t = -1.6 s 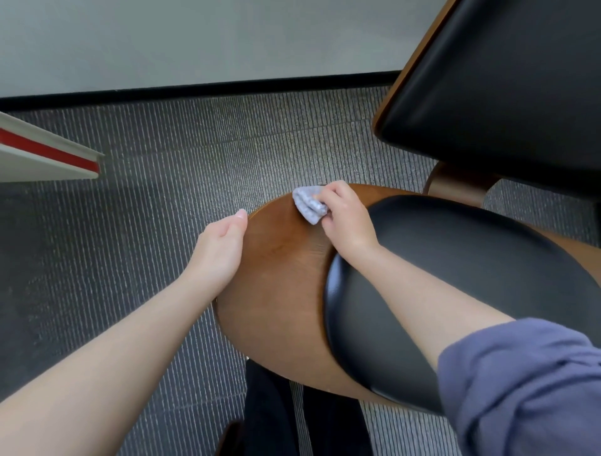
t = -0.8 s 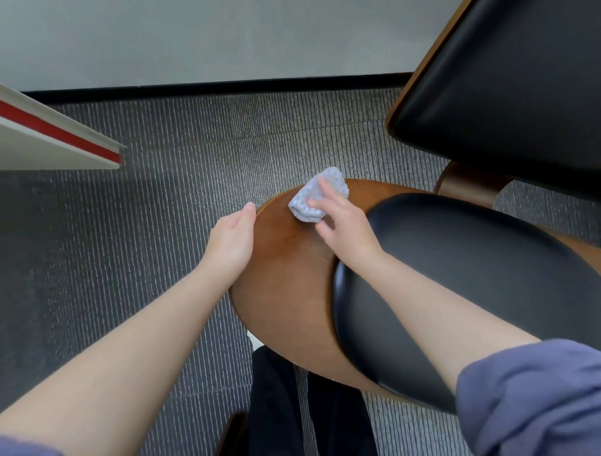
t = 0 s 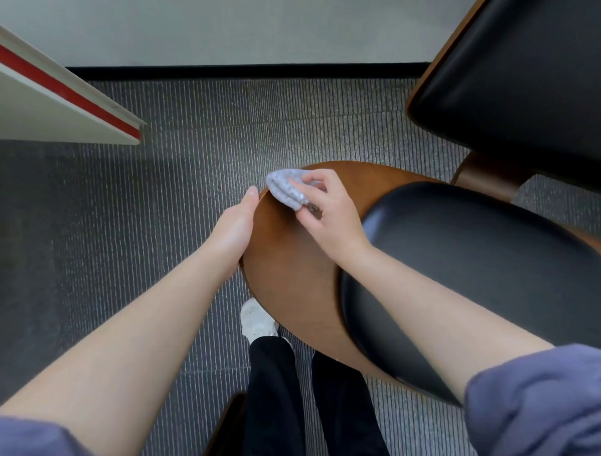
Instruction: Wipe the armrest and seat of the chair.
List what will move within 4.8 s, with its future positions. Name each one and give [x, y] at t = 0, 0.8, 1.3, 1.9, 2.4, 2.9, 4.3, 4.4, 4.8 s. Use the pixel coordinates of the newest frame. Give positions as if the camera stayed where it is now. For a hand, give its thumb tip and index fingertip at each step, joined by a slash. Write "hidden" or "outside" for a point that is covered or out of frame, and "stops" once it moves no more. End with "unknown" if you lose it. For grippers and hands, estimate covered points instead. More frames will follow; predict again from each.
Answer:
small light blue cloth: [287, 187] [274, 228] [254, 250] [255, 284] [296, 310] [302, 328] [271, 287] [277, 291] [275, 251]
left hand: [252, 186]/[272, 210] [259, 190]/[279, 217] [257, 187]/[271, 223] [263, 199]/[270, 216] [256, 199]/[258, 195] [254, 201]/[258, 201] [257, 197]/[261, 213] [261, 198]/[261, 214] [266, 198]/[279, 215]
right hand: [298, 205]/[289, 188] [279, 245]/[277, 227] [260, 269]/[256, 255] [261, 305]/[257, 283] [297, 328]/[295, 314] [305, 349]/[303, 326] [275, 311]/[271, 289] [284, 314]/[281, 293] [278, 272]/[277, 256]

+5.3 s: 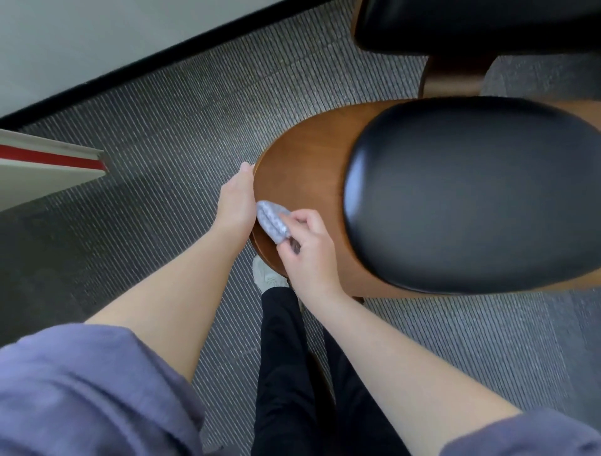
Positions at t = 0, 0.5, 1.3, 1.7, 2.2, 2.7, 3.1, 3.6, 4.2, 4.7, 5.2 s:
small light blue cloth: [273, 221] [282, 152] [298, 142] [300, 184] [283, 220] [309, 204] [303, 252] [289, 236] [301, 130] [329, 106] [310, 184]
left hand: [247, 165]/[269, 177] [241, 164]/[269, 175] [243, 166]/[266, 185] [241, 169]/[264, 186] [244, 165]/[259, 174] [241, 165]/[263, 174] [241, 166]/[260, 171] [243, 162]/[259, 169] [264, 146]/[266, 132] stops
right hand: [283, 237]/[274, 224] [290, 171]/[284, 168] [307, 157]/[295, 161] [312, 204]/[303, 199] [296, 241]/[286, 231] [319, 224]/[311, 219] [313, 264]/[306, 256] [303, 250]/[290, 235] [312, 147]/[305, 144] [339, 121]/[336, 130] [318, 198]/[313, 198]

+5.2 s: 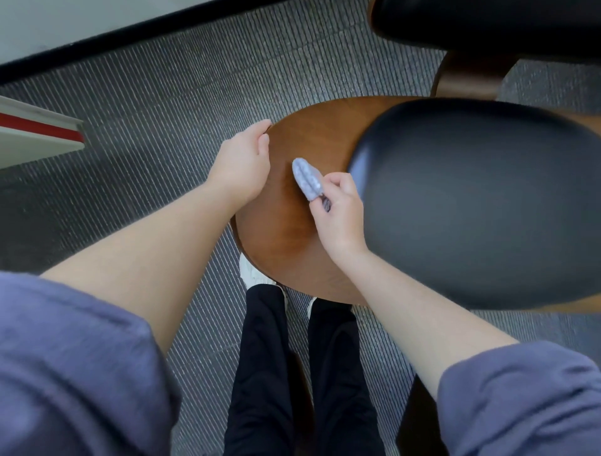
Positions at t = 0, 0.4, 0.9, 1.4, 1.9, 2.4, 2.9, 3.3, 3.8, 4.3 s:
small light blue cloth: [307, 179] [315, 248] [347, 296] [344, 292] [315, 189] [346, 99] [382, 77] [348, 96] [323, 239] [360, 185]
left hand: [260, 132]/[264, 116] [262, 133]/[263, 116] [263, 133]/[262, 121] [263, 131]/[261, 117] [265, 132]/[265, 115] [266, 134]/[266, 115] [268, 136]/[267, 114] [268, 134]/[268, 115] [267, 133]/[259, 126] [316, 192]/[305, 150]
right hand: [315, 195]/[310, 195] [329, 259]/[317, 250] [365, 301]/[346, 296] [364, 295]/[342, 287] [332, 203]/[327, 203] [356, 111]/[347, 116] [401, 87]/[390, 94] [365, 109]/[355, 106] [345, 247]/[326, 241] [381, 188]/[365, 183]

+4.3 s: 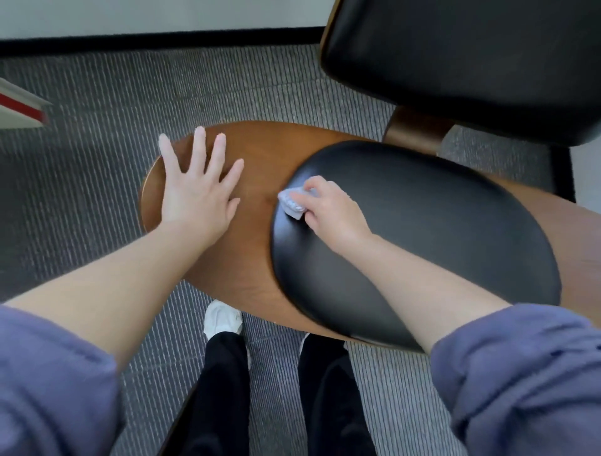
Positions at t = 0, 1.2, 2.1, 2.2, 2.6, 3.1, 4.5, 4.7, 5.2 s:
small light blue cloth: [294, 201] [369, 136] [285, 202] [280, 218] [290, 292] [332, 319] [377, 153] [342, 167] [320, 251]
left hand: [242, 195]/[240, 155] [271, 217]/[272, 184] [254, 248]/[256, 206] [253, 249]/[256, 207] [249, 259]/[254, 218] [273, 282]/[272, 237] [290, 277]/[280, 210] stops
right hand: [312, 206]/[300, 201] [381, 138]/[375, 139] [307, 205]/[287, 205] [299, 222]/[280, 222] [300, 295]/[295, 302] [340, 324]/[343, 333] [382, 157]/[374, 158] [349, 173]/[338, 171] [335, 255]/[312, 246]

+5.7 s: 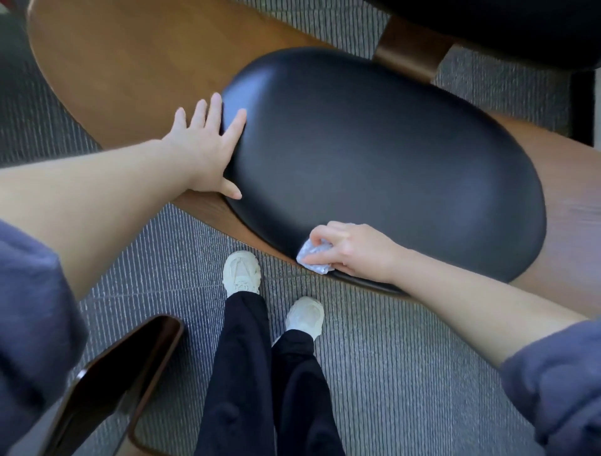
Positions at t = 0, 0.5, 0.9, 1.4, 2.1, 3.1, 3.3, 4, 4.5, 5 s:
small light blue cloth: [316, 256] [329, 150] [377, 74] [359, 89] [311, 235] [287, 243] [343, 268] [381, 130] [385, 78] [434, 84]
left hand: [244, 194]/[241, 106] [266, 198]/[282, 101] [269, 197]/[279, 98] [270, 197]/[279, 95] [262, 202]/[289, 114] [261, 199]/[286, 131] [286, 204]/[306, 134] [335, 167]/[348, 88] stops
right hand: [327, 253]/[315, 261] [342, 155]/[332, 147] [384, 69]/[394, 78] [365, 98]/[368, 96] [328, 241]/[307, 239] [307, 252]/[297, 262] [362, 275]/[348, 285] [396, 136]/[385, 130] [398, 78]/[392, 79] [449, 87]/[434, 93]

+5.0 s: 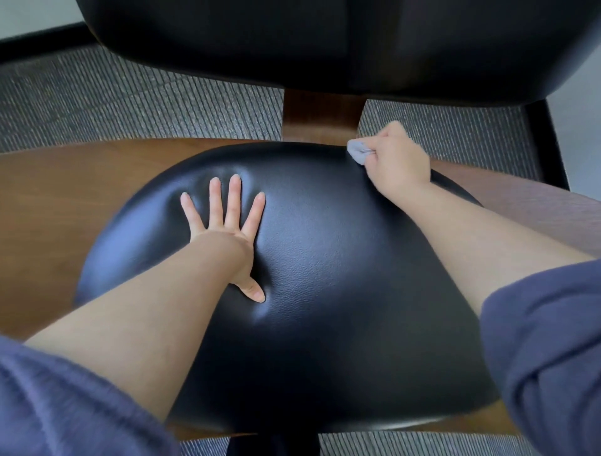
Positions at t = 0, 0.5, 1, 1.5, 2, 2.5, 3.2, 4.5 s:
small light blue cloth: [360, 150] [321, 165] [316, 267] [313, 377] [341, 420] [359, 408] [354, 223] [371, 217]
left hand: [267, 297]/[251, 191] [268, 296]/[252, 190] [266, 298]/[258, 194] [281, 336]/[276, 266] [301, 381]/[292, 307] [299, 374]/[300, 300] [328, 302]/[306, 211] [337, 299]/[304, 208]
right hand: [378, 152]/[363, 158] [333, 170]/[330, 166] [335, 272]/[304, 262] [335, 383]/[304, 376] [357, 439]/[347, 447] [371, 419]/[354, 427] [368, 224]/[368, 218] [383, 220]/[374, 214]

